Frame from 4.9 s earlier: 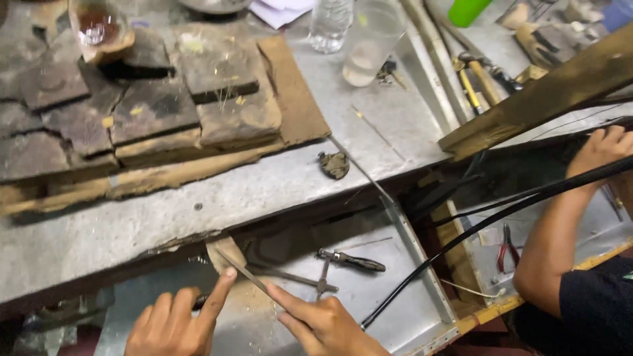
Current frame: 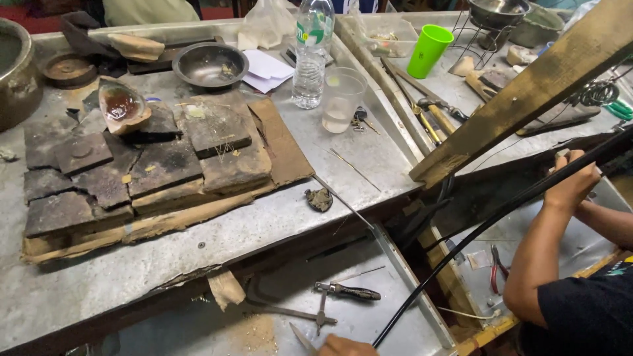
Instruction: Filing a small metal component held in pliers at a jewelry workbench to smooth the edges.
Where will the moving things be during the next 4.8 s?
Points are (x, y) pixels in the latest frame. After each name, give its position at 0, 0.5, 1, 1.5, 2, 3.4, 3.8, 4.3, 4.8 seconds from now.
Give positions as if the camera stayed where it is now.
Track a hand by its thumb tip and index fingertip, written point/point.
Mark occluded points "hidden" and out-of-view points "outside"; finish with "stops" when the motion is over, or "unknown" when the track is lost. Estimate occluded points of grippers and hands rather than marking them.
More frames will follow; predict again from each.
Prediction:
steel hand file: hidden (312, 332) (303, 336) outside (292, 352) (309, 321) (297, 309) (269, 329) (271, 318)
red-handled pliers: hidden hidden outside outside outside outside outside (214, 326) (213, 331)
small metal jewelry component: hidden hidden hidden outside outside (280, 354) (257, 329) (227, 298) (229, 297)

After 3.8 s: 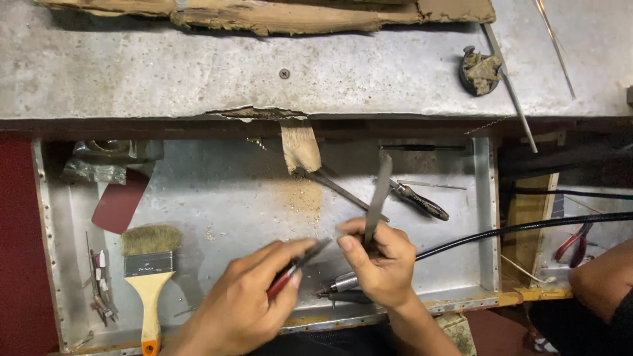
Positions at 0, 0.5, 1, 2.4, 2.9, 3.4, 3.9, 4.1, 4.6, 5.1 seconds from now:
steel hand file: (375, 210) (328, 211) (333, 201) (322, 196) (329, 208) (356, 195) (351, 224) (355, 224) (358, 225) (343, 185)
red-handled pliers: (294, 269) (277, 192) (273, 196) hidden hidden (296, 260) (297, 274) (301, 273) (304, 276) (262, 182)
small metal jewelry component: (323, 213) (300, 165) (302, 165) (302, 166) (302, 164) (336, 217) (339, 244) (344, 246) (354, 250) (305, 160)
left hand: (299, 276)/(315, 242) (277, 209)/(293, 159) (275, 212)/(295, 158) (284, 212)/(293, 162) (281, 212)/(294, 161) (304, 271)/(330, 215) (298, 285)/(334, 241) (305, 283)/(337, 246) (308, 288)/(340, 247) (271, 186)/(292, 159)
right hand: (343, 241)/(339, 230) (337, 250)/(342, 211) (349, 238)/(342, 203) (328, 239)/(327, 204) (337, 244)/(334, 211) (339, 234)/(339, 211) (339, 253)/(340, 234) (341, 256)/(342, 233) (350, 254)/(345, 240) (363, 231)/(361, 204)

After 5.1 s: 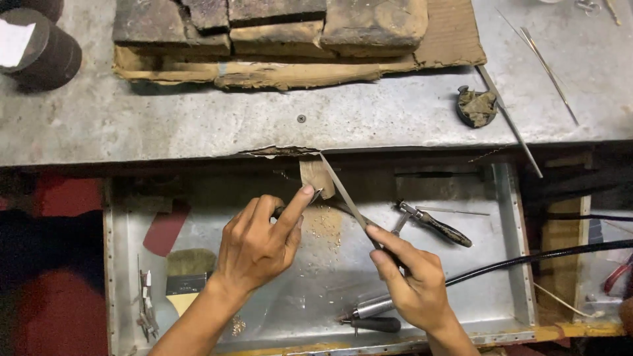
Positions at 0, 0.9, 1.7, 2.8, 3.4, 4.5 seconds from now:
steel hand file: (356, 213) (356, 234) (343, 219) (354, 230) (351, 239) (345, 215)
red-handled pliers: (283, 211) (281, 212) (282, 213) (321, 288) (299, 232) (302, 233)
small metal jewelry component: (320, 191) (321, 193) (319, 194) (354, 257) (319, 201) (318, 200)
left hand: (291, 214)/(308, 190) (262, 212)/(308, 191) (273, 210)/(306, 191) (324, 306)/(347, 254) (304, 244)/(313, 198) (307, 241)/(313, 196)
right hand: (376, 256)/(373, 230) (379, 281)/(377, 255) (362, 262)/(361, 238) (356, 267)/(359, 252) (360, 283)/(363, 252) (345, 258)/(354, 230)

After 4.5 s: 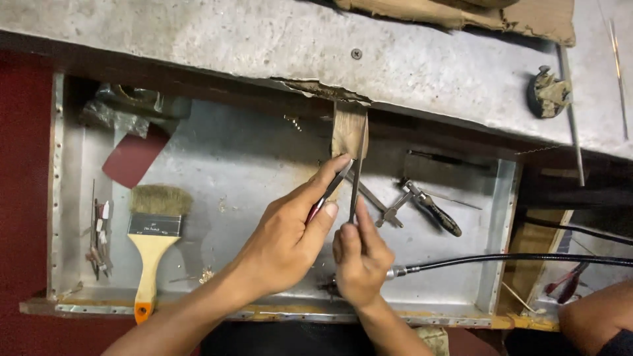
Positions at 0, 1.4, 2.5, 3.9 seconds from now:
steel hand file: (356, 183) (402, 200) (411, 210) (414, 219)
red-handled pliers: (325, 196) (324, 280) (184, 193) (258, 218)
left hand: (331, 206)/(345, 155) (329, 291)/(357, 246) (179, 212)/(196, 166) (240, 221)/(258, 211)
right hand: (348, 228)/(363, 200) (375, 248)/(378, 240) (393, 248)/(388, 243) (388, 254)/(384, 246)

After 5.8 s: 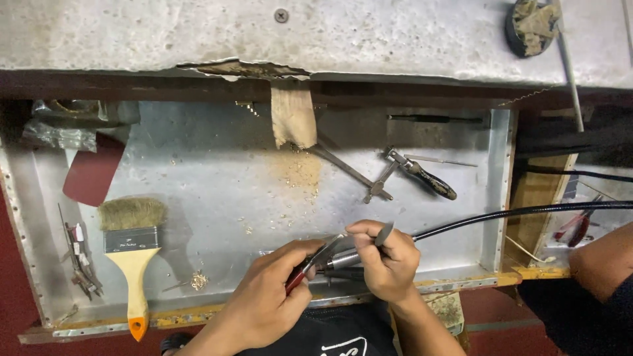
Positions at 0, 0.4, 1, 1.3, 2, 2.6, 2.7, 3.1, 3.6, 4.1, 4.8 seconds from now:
steel hand file: (382, 237) (402, 235) (425, 241) (398, 230) (336, 187) (331, 180) (339, 193) (329, 179) (339, 189) (333, 181) (326, 177)
red-handled pliers: (308, 265) (307, 271) (310, 272) (309, 271) (249, 163) (251, 162) (249, 164) (249, 163) (249, 165) (248, 161) (242, 158)
small metal jewelry component: (345, 233) (348, 238) (353, 250) (341, 220) (309, 144) (309, 145) (310, 144) (308, 143) (310, 143) (309, 144) (302, 141)
left hand: (300, 282)/(330, 250) (304, 287)/(324, 254) (303, 288)/(328, 248) (297, 281)/(327, 245) (233, 157)/(297, 138) (217, 156)/(302, 135) (219, 158)/(303, 136) (212, 160)/(301, 133) (213, 164)/(301, 131) (213, 155)/(302, 136) (211, 149)/(293, 139)
right hand: (361, 236)/(351, 228) (352, 243)/(353, 228) (354, 252)/(354, 243) (360, 251)/(356, 232) (355, 229)/(355, 194) (348, 221)/(351, 190) (354, 230)/(359, 198) (344, 220)/(349, 187) (353, 227)/(358, 195) (349, 217)/(352, 186) (345, 218)/(342, 184)

